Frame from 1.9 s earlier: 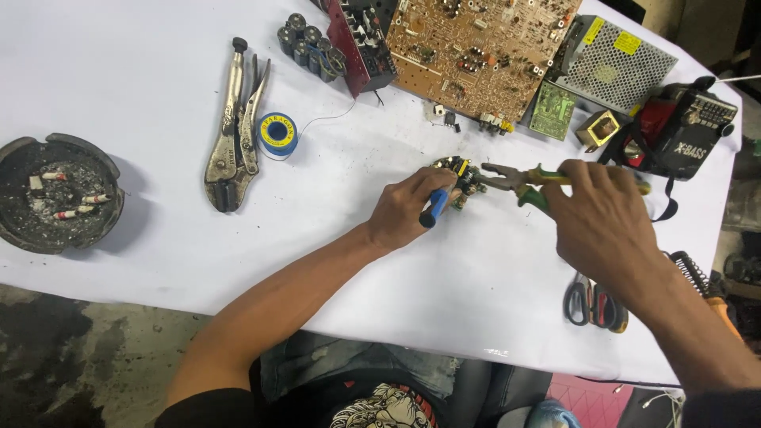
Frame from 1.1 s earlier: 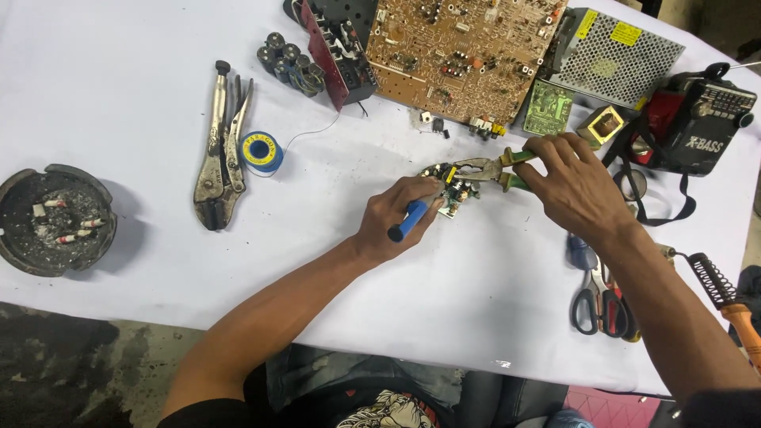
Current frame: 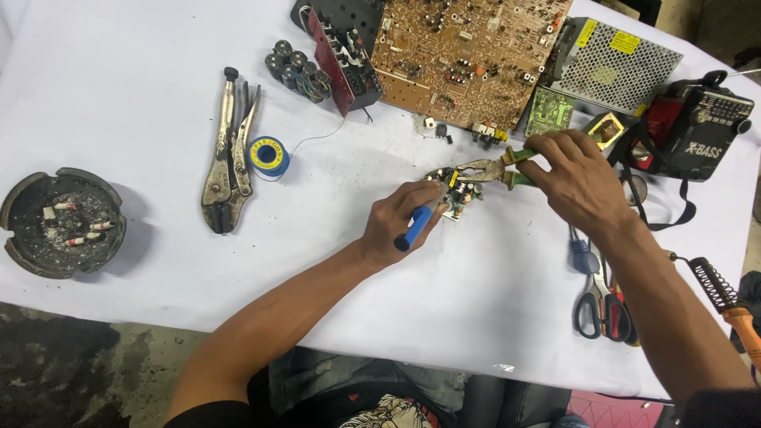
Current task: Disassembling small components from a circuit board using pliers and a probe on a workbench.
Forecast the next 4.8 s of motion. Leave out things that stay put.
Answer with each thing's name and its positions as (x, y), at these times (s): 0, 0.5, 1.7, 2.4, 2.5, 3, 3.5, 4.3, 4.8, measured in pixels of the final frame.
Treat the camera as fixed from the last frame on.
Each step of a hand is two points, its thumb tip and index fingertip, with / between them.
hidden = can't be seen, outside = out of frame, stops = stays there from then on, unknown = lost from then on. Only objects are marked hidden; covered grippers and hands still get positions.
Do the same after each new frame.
green and yellow handled pliers: (509, 169) (525, 213) (521, 198) (514, 192) (514, 195) (515, 195) (515, 195) (503, 195) (495, 204)
blue handled probe: (419, 224) (417, 217) (415, 214) (421, 209) (423, 212) (422, 210) (424, 216) (412, 215) (410, 199)
left hand: (445, 207)/(439, 192) (446, 203)/(440, 195) (445, 197)/(441, 188) (445, 199)/(440, 191) (446, 200)/(440, 191) (446, 199)/(441, 191) (446, 200)/(443, 193) (445, 197)/(438, 186) (440, 192)/(435, 186)
right hand: (537, 167)/(521, 162) (543, 233)/(536, 218) (538, 211)/(535, 207) (538, 210)/(532, 201) (537, 211)/(531, 204) (541, 215)/(534, 209) (540, 216)/(534, 209) (519, 222)/(515, 210) (524, 227)/(515, 214)

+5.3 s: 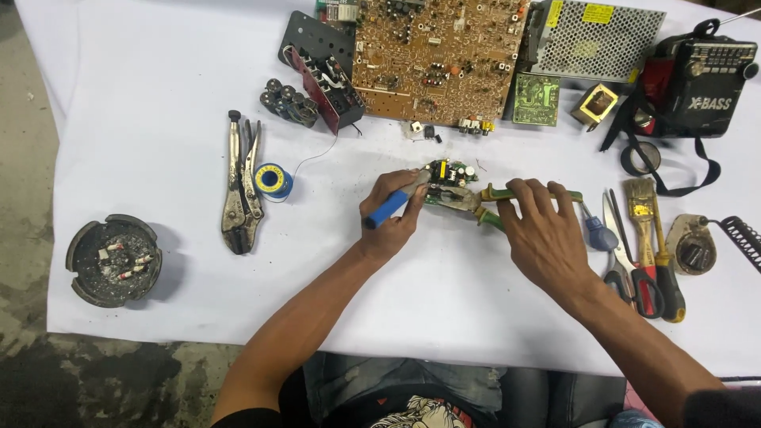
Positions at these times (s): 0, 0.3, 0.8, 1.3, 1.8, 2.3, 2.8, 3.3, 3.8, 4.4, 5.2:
green and yellow handled pliers: (483, 204) (483, 196) (483, 191) (475, 194) (465, 192) (458, 187) (494, 182) (479, 159) (465, 148) (455, 147) (437, 152)
blue handled probe: (392, 203) (398, 201) (401, 203) (398, 200) (388, 203) (391, 197) (409, 207) stops
right hand: (517, 222)/(506, 208) (515, 214)/(516, 211) (519, 209)/(519, 203) (520, 211)/(512, 196) (512, 213)/(504, 199) (502, 201)/(492, 182) (536, 197)/(531, 185) (524, 166)/(519, 163) (513, 141)/(503, 137) (491, 126)/(487, 116) (469, 133)/(462, 108)

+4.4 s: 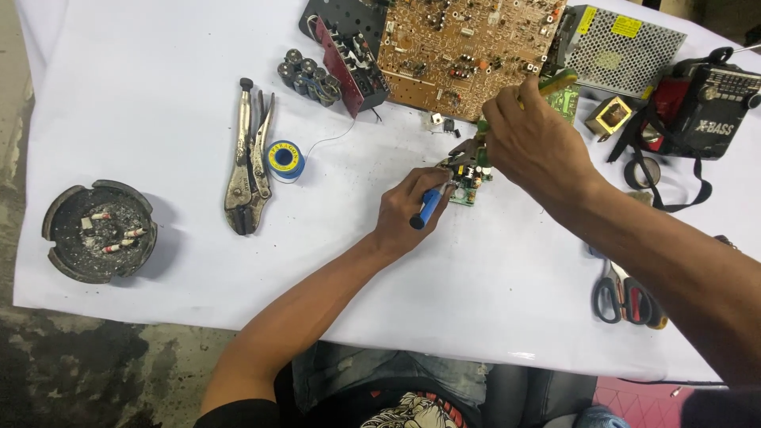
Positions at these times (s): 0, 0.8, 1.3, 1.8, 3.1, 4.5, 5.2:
green and yellow handled pliers: (482, 144) (463, 147) (497, 147) (502, 122) (491, 136) (522, 131) (515, 191)
right hand: (522, 126)/(518, 117) (499, 132)/(495, 105) (536, 154)/(533, 139) (540, 134)/(550, 114) (531, 138)/(531, 126) (575, 151)/(564, 140) (536, 206)/(529, 202)

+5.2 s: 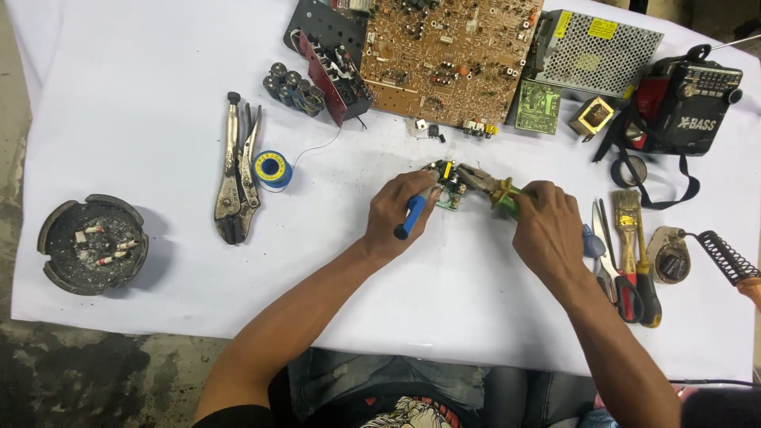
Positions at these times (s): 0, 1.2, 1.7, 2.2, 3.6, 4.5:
green and yellow handled pliers: (502, 195) (512, 204) (512, 216) (507, 221) (512, 211) (505, 216)
right hand: (523, 209)/(517, 205) (534, 221)/(527, 214) (533, 234)/(527, 232) (528, 237)/(523, 232) (531, 216)/(534, 219) (528, 242)/(519, 233)

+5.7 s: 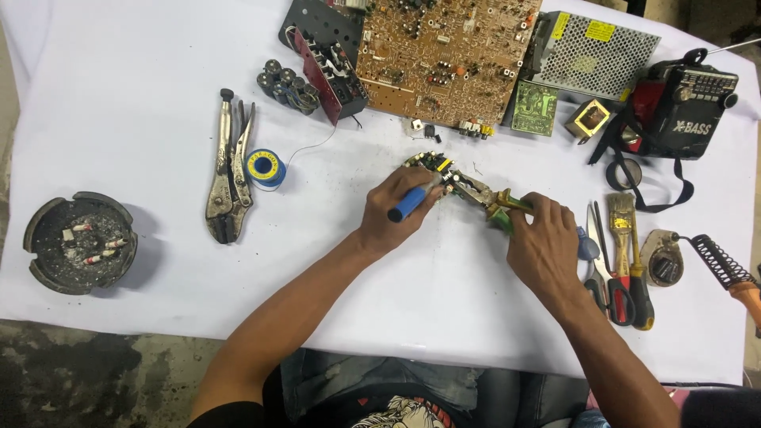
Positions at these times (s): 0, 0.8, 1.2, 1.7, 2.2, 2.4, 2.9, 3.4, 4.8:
green and yellow handled pliers: (498, 204) (514, 184) (510, 167) (500, 160) (509, 168) (504, 175) (503, 173) (501, 179) (503, 163)
right hand: (517, 225)/(514, 218) (533, 203)/(526, 191) (540, 166)/(528, 167) (522, 146)/(524, 155) (538, 172)/(521, 159) (534, 175)/(517, 163) (539, 160)/(524, 169) (529, 183)/(518, 177) (536, 158)/(525, 157)

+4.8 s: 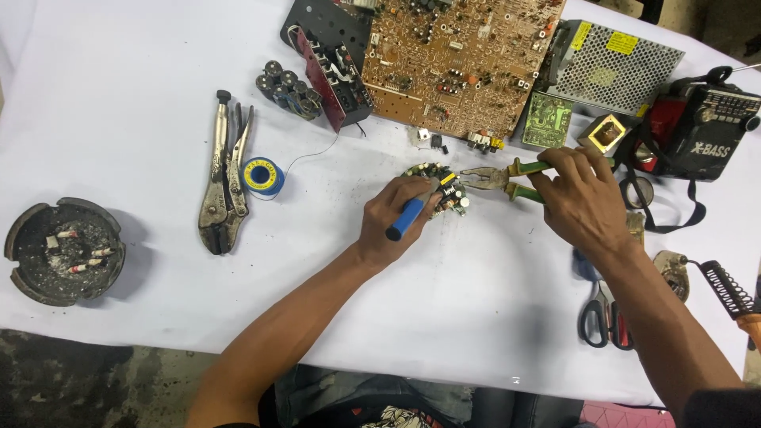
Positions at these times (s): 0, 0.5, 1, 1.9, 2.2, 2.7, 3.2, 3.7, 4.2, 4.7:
green and yellow handled pliers: (512, 180) (503, 169) (499, 171) (476, 170) (465, 135) (469, 176) (496, 174) (483, 241) (494, 211) (508, 209)
small green circuit board: (441, 188) (438, 187) (431, 185) (430, 189) (429, 189) (426, 189) (428, 189) (432, 191) (442, 196) (440, 195)
right hand: (547, 176)/(535, 175) (531, 150)/(531, 153) (539, 152)/(530, 149) (531, 154)/(510, 146) (493, 134)/(473, 133) (519, 169)/(499, 150) (537, 184)/(534, 179) (498, 257)/(498, 251) (515, 226)/(514, 219) (523, 229)/(524, 222)

